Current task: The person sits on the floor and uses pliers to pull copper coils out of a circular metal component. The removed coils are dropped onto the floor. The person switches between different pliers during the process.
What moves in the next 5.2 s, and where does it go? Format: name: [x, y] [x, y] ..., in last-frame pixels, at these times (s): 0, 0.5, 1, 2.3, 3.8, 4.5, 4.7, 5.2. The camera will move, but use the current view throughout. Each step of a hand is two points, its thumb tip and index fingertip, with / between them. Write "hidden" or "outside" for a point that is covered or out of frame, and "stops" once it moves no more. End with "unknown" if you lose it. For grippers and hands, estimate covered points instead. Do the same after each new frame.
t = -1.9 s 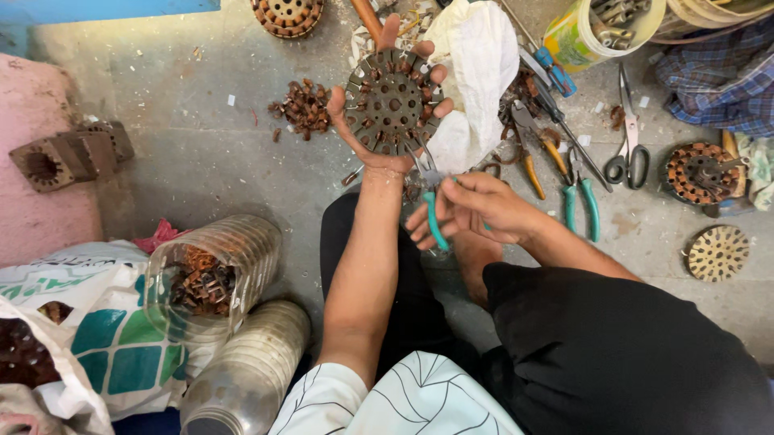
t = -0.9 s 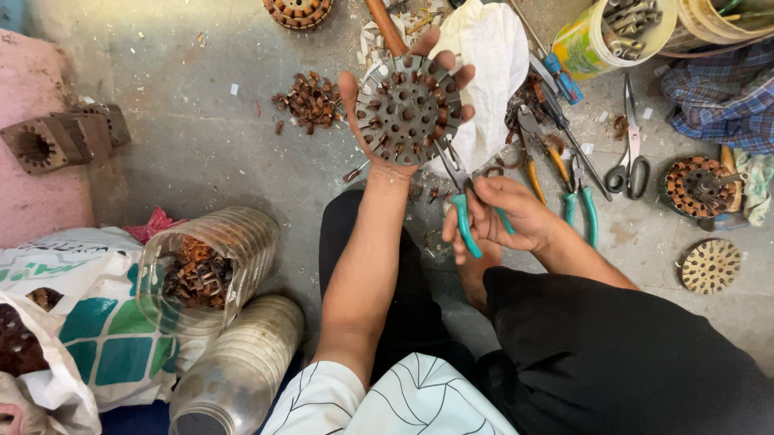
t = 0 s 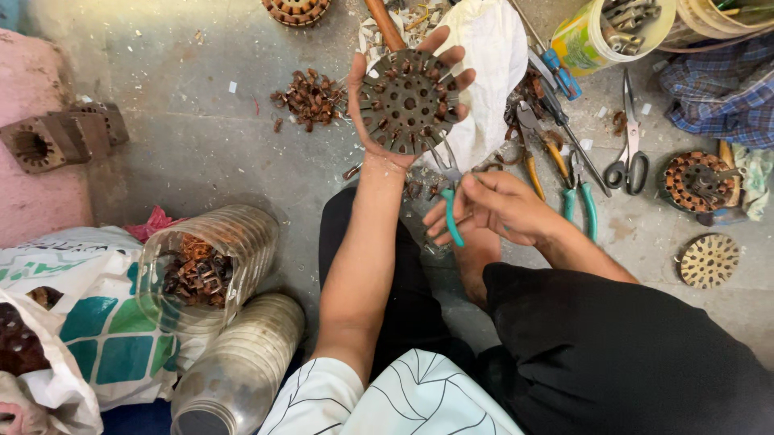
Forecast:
teal-handled long-nose pliers: [452, 179] [450, 174] [446, 163] [454, 166] [450, 180] [451, 183] [450, 174] [446, 188]
left hand: [355, 57]/[444, 32] [360, 60]/[450, 43] [370, 63]/[460, 44] [383, 50]/[474, 65] [350, 69]/[425, 18] [358, 73]/[437, 35] [373, 63]/[455, 39] [362, 63]/[436, 29]
right hand: [472, 176]/[461, 215] [468, 173]/[460, 211] [462, 165]/[450, 198] [458, 178]/[458, 203] [471, 188]/[461, 215] [471, 183]/[475, 216] [462, 177]/[466, 206] [463, 196]/[456, 228]

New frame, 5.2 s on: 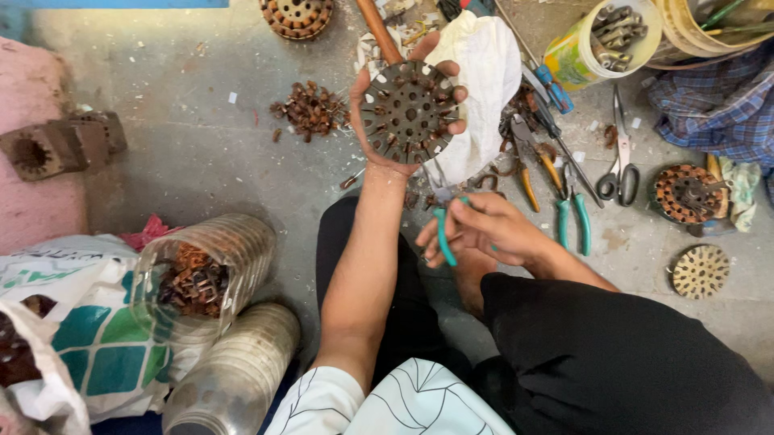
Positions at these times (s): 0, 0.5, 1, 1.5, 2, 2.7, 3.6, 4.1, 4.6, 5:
round slotted metal stator with copper coil remnants: [410, 112] [424, 116] [416, 119] [410, 132] [414, 120] [413, 122] [409, 124] [396, 126] [402, 133] [405, 127]
teal-handled long-nose pliers: [443, 196] [445, 180] [449, 195] [451, 193] [449, 186] [442, 187] [435, 183] [432, 207] [443, 193] [447, 195]
left hand: [361, 73]/[433, 41] [373, 77]/[454, 52] [359, 74]/[422, 62] [380, 70]/[423, 103] [357, 74]/[418, 70] [366, 87]/[408, 85] [353, 88]/[412, 90] [357, 79]/[408, 88] [382, 67]/[431, 108] [376, 69]/[425, 101]
right hand: [460, 203]/[452, 235] [460, 187]/[448, 215] [471, 201]/[472, 236] [472, 186]/[478, 227] [468, 189]/[458, 224] [464, 183]/[451, 224] [453, 180]/[449, 218] [451, 213]/[453, 249] [460, 190]/[465, 229] [465, 194]/[454, 232]

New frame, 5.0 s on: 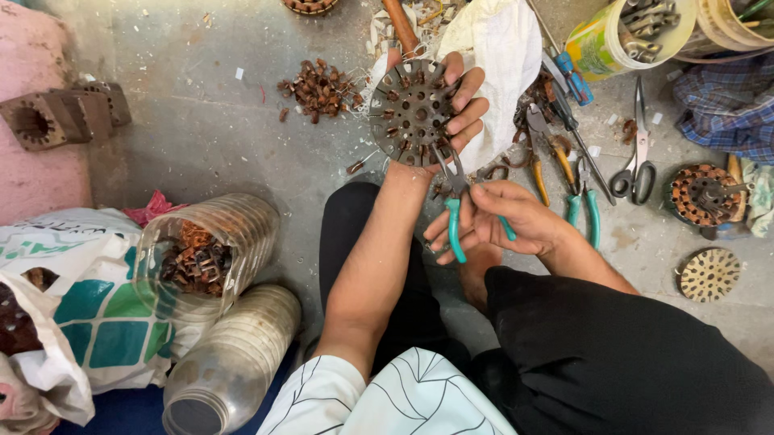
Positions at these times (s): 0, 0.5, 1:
left hand: [389, 50]/[440, 86] [400, 51]/[445, 92] [408, 54]/[450, 95]

